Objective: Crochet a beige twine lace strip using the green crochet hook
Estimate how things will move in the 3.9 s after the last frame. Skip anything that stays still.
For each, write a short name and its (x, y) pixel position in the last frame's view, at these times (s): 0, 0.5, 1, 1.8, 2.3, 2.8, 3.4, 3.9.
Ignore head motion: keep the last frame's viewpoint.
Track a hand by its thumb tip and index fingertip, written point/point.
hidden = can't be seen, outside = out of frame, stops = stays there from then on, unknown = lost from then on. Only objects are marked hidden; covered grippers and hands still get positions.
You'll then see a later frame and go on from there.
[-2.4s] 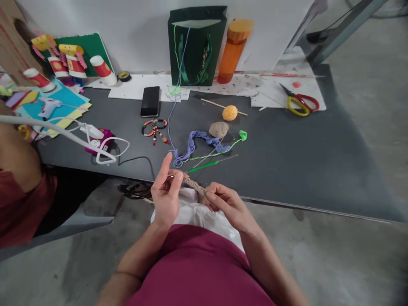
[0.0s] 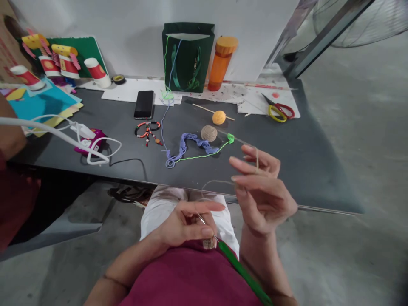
green crochet hook: (244, 272) (241, 284) (240, 284) (237, 276) (240, 276) (241, 275) stops
beige twine lace strip: (209, 242) (212, 254) (210, 252) (208, 247) (210, 246) stops
left hand: (209, 234)/(223, 207) (213, 251)/(233, 226) (213, 249)/(230, 227) (212, 242)/(227, 222) (215, 242)/(229, 223) (217, 240)/(229, 222) (214, 240)/(228, 221) (215, 239)/(228, 218)

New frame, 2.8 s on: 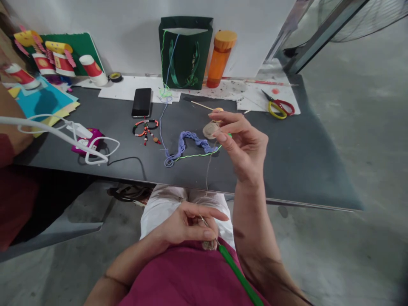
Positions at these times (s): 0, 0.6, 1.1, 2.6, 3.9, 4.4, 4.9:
green crochet hook: (240, 275) (238, 276) (240, 273) (220, 253) (225, 259) (228, 260) (230, 263)
beige twine lace strip: (210, 244) (208, 244) (210, 243) (200, 237) (203, 238) stops
left hand: (216, 240)/(228, 222) (213, 240)/(227, 221) (214, 239)/(227, 218) (203, 232)/(219, 213) (205, 233)/(220, 213) (207, 232)/(221, 213) (209, 232)/(221, 214)
right hand: (215, 133)/(213, 139) (347, 210)/(289, 181) unknown

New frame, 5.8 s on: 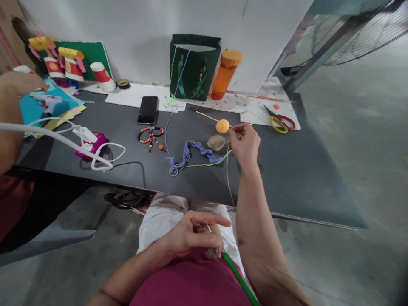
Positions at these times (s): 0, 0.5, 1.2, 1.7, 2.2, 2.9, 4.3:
green crochet hook: (244, 285) (241, 280) (242, 283) (231, 256) (216, 178) (208, 163) (215, 168)
beige twine lace strip: (214, 252) (212, 251) (213, 251) (202, 232) (196, 184) (189, 176) (199, 181)
left hand: (219, 246)/(230, 226) (218, 245)/(229, 225) (219, 245)/(229, 226) (204, 221)/(212, 201) (195, 175)/(187, 157) (195, 175)/(184, 155) (200, 172)/(187, 151)
right hand: (230, 133)/(230, 132) (230, 124)/(233, 124) (258, 109)/(267, 117) (233, 148)/(232, 144) (201, 180)/(199, 178) (199, 164)/(198, 165) (199, 170)/(200, 165)

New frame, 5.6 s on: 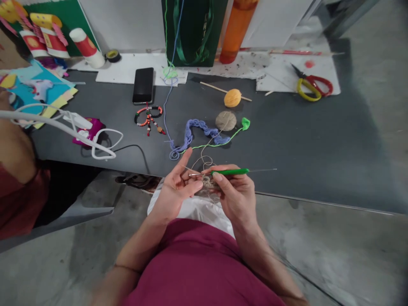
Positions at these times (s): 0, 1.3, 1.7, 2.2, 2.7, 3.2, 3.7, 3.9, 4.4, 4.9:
green crochet hook: (230, 172) (240, 181) (239, 178) (244, 173) (245, 174) (244, 174) (246, 176) (247, 180) (259, 205) (258, 206)
beige twine lace strip: (208, 184) (215, 189) (215, 191) (215, 192) (216, 193) (215, 193) (214, 194) (215, 194) (213, 198) (213, 198)
left hand: (206, 181)/(192, 147) (213, 188)/(204, 157) (208, 189)/(202, 161) (205, 188)/(203, 161) (206, 189)/(204, 163) (206, 190)/(199, 159) stops
right hand: (211, 172)/(211, 170) (223, 178)/(220, 177) (224, 177)/(223, 177) (231, 174)/(229, 176) (230, 176)/(228, 178) (228, 175)/(228, 177) (228, 179)/(227, 180) (228, 181)/(226, 182) (226, 198)/(223, 197) (224, 198)/(219, 198)

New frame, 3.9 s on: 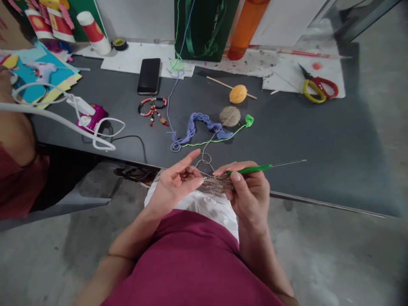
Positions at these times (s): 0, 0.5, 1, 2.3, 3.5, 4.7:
green crochet hook: (249, 170) (260, 194) (259, 194) (249, 175) (252, 184) (241, 184)
beige twine lace strip: (215, 184) (214, 187) (214, 187) (208, 191) (213, 187) (212, 188)
right hand: (230, 170)/(227, 172) (227, 187)/(224, 185) (225, 187)/(220, 185) (231, 176)/(228, 175) (229, 181)/(228, 179) (219, 180)/(218, 179)

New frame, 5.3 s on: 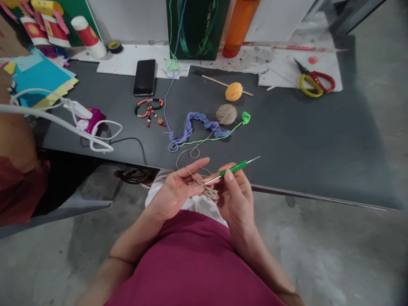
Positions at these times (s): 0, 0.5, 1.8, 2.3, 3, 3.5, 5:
green crochet hook: (234, 168) (234, 169) (243, 171) (231, 186) (247, 175) (234, 185) (223, 197)
beige twine lace strip: (210, 193) (207, 183) (211, 191) (206, 187) (211, 190) (207, 188) (204, 189)
left hand: (207, 189)/(206, 161) (203, 183)/(195, 151) (203, 182)/(201, 154) (204, 179)/(198, 152) (204, 181)/(203, 158) (205, 180)/(199, 153) (206, 180)/(200, 155)
right hand: (222, 172)/(217, 173) (219, 168)/(215, 168) (230, 171)/(224, 173) (209, 182)/(207, 180) (232, 174)/(227, 174) (211, 182)/(209, 179) (207, 185)/(204, 183)

